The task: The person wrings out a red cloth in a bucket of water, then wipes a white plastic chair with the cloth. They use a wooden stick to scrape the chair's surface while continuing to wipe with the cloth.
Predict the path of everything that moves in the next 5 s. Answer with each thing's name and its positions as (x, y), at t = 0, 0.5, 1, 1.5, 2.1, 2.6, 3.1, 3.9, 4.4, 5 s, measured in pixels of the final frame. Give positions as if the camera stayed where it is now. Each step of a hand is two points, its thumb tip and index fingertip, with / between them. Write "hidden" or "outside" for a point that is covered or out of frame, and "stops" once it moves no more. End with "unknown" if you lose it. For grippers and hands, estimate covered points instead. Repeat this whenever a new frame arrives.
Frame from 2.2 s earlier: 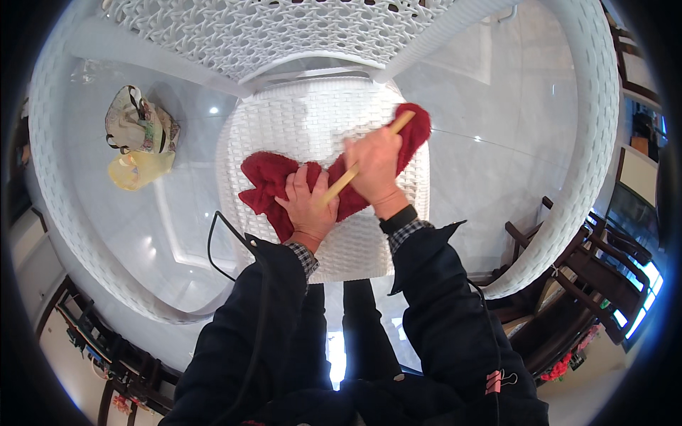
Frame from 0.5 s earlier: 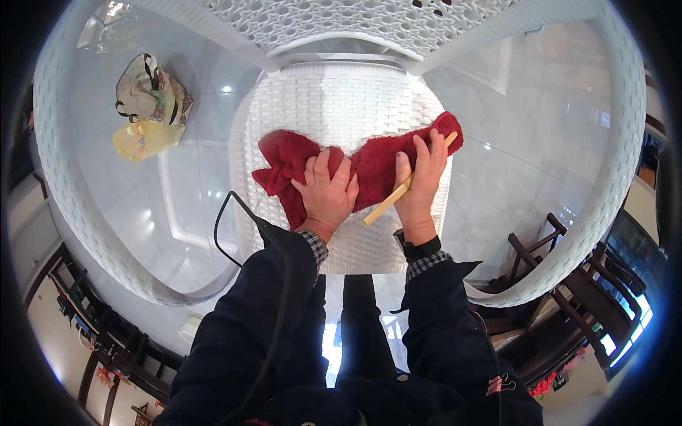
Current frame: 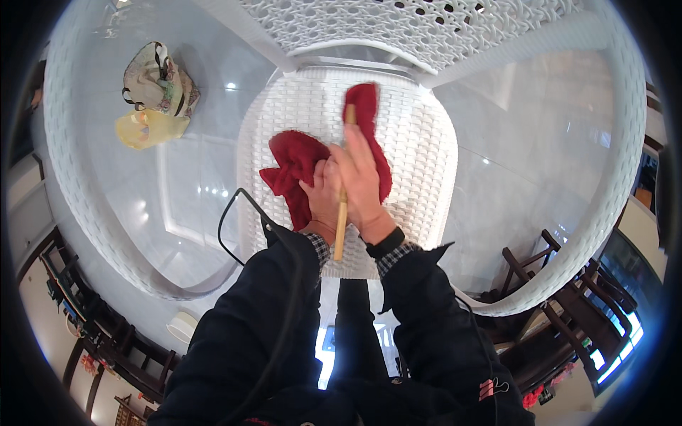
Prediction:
red cloth: (318, 158) (324, 156) (359, 169) (369, 172) (365, 156) (337, 137) (311, 133) (309, 124) (307, 121) (293, 117)
wooden stick: (344, 183) (356, 180) (393, 178) (420, 183) (415, 219) (427, 226) (361, 189) (370, 143) (372, 134) (347, 121)
left hand: (354, 183)/(342, 156) (359, 187)/(349, 162) (361, 183)/(354, 164) (361, 182)/(355, 166) (365, 156)/(364, 125) (324, 124)/(288, 96) (303, 137)/(281, 115) (314, 142)/(290, 111) (316, 144)/(296, 113) (313, 141)/(297, 117)
right hand: (338, 160)/(341, 141) (345, 167)/(345, 153) (380, 150)/(386, 138) (415, 159)/(418, 151) (412, 203)/(413, 188) (422, 209)/(426, 189) (344, 156)/(330, 136) (336, 123)/(321, 114) (338, 119)/(324, 117) (314, 109)/(302, 110)

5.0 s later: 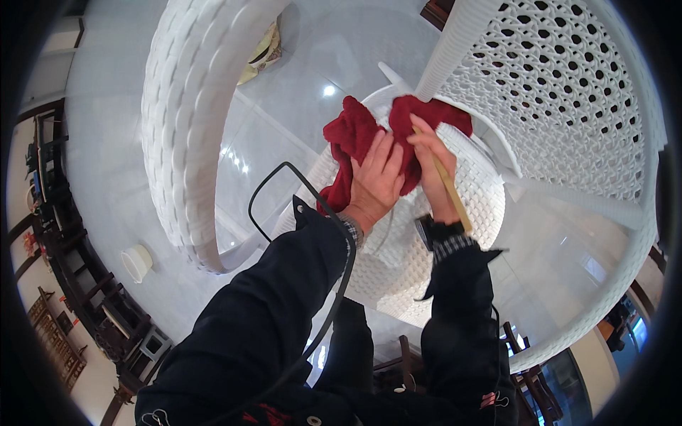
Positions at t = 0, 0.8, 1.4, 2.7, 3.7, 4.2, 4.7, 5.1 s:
red cloth: (394, 143) (400, 169) (401, 139) (390, 204) (367, 229) stops
wooden stick: (443, 177) (455, 297) (440, 307) (463, 252) (411, 229) (411, 227) (417, 230) (406, 229)
left hand: (398, 173)/(399, 146) (382, 170)/(387, 149) (442, 152)/(426, 112) (389, 197)/(385, 170) (360, 236)/(355, 210) stops
right hand: (421, 149)/(411, 145) (449, 279)/(445, 269) (442, 286)/(436, 275) (446, 235)/(436, 221) (398, 206)/(388, 196) (396, 202)/(385, 194) (403, 208)/(395, 198) (392, 207)/(383, 196)

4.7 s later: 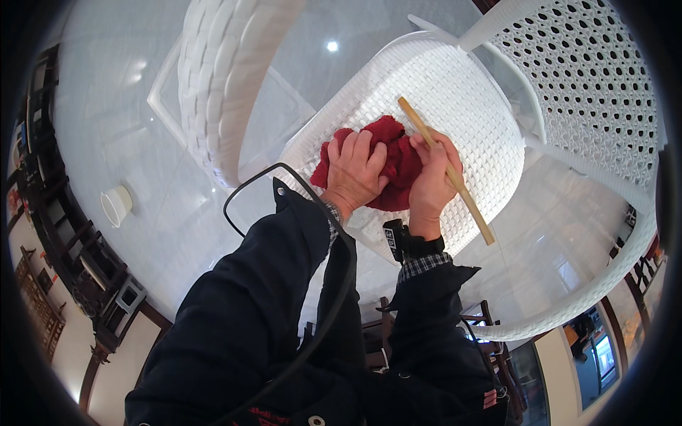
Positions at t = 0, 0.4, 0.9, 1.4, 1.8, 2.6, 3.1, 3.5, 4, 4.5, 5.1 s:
wooden stick: (449, 169) (438, 166) (434, 168) (439, 174) (440, 171) (437, 164) (439, 162) (431, 165) (429, 165) (430, 168) (419, 134)
right hand: (439, 143)/(430, 132) (427, 140)/(417, 128) (425, 141)/(415, 127) (426, 148)/(419, 136) (434, 151)/(424, 141) (438, 150)/(427, 143) (438, 147)/(427, 140) (430, 147)/(420, 139) (426, 147)/(418, 138) (430, 153)/(422, 142) (416, 120)/(402, 110)

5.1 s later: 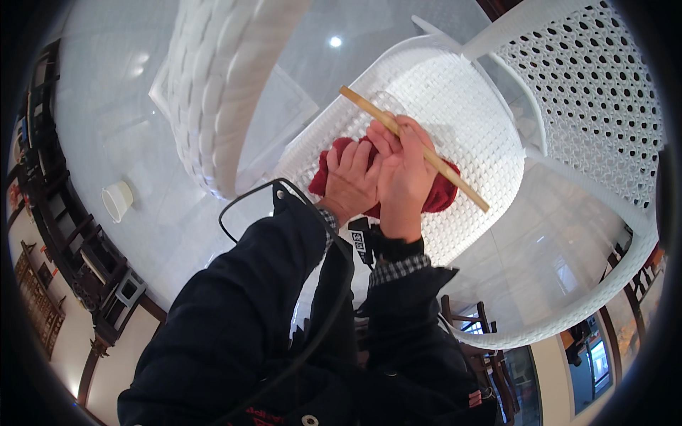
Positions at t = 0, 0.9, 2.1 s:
wooden stick: (418, 146) (424, 186) (444, 193)
right hand: (415, 132)/(401, 121) (412, 158)/(403, 144) (443, 160)/(437, 143)

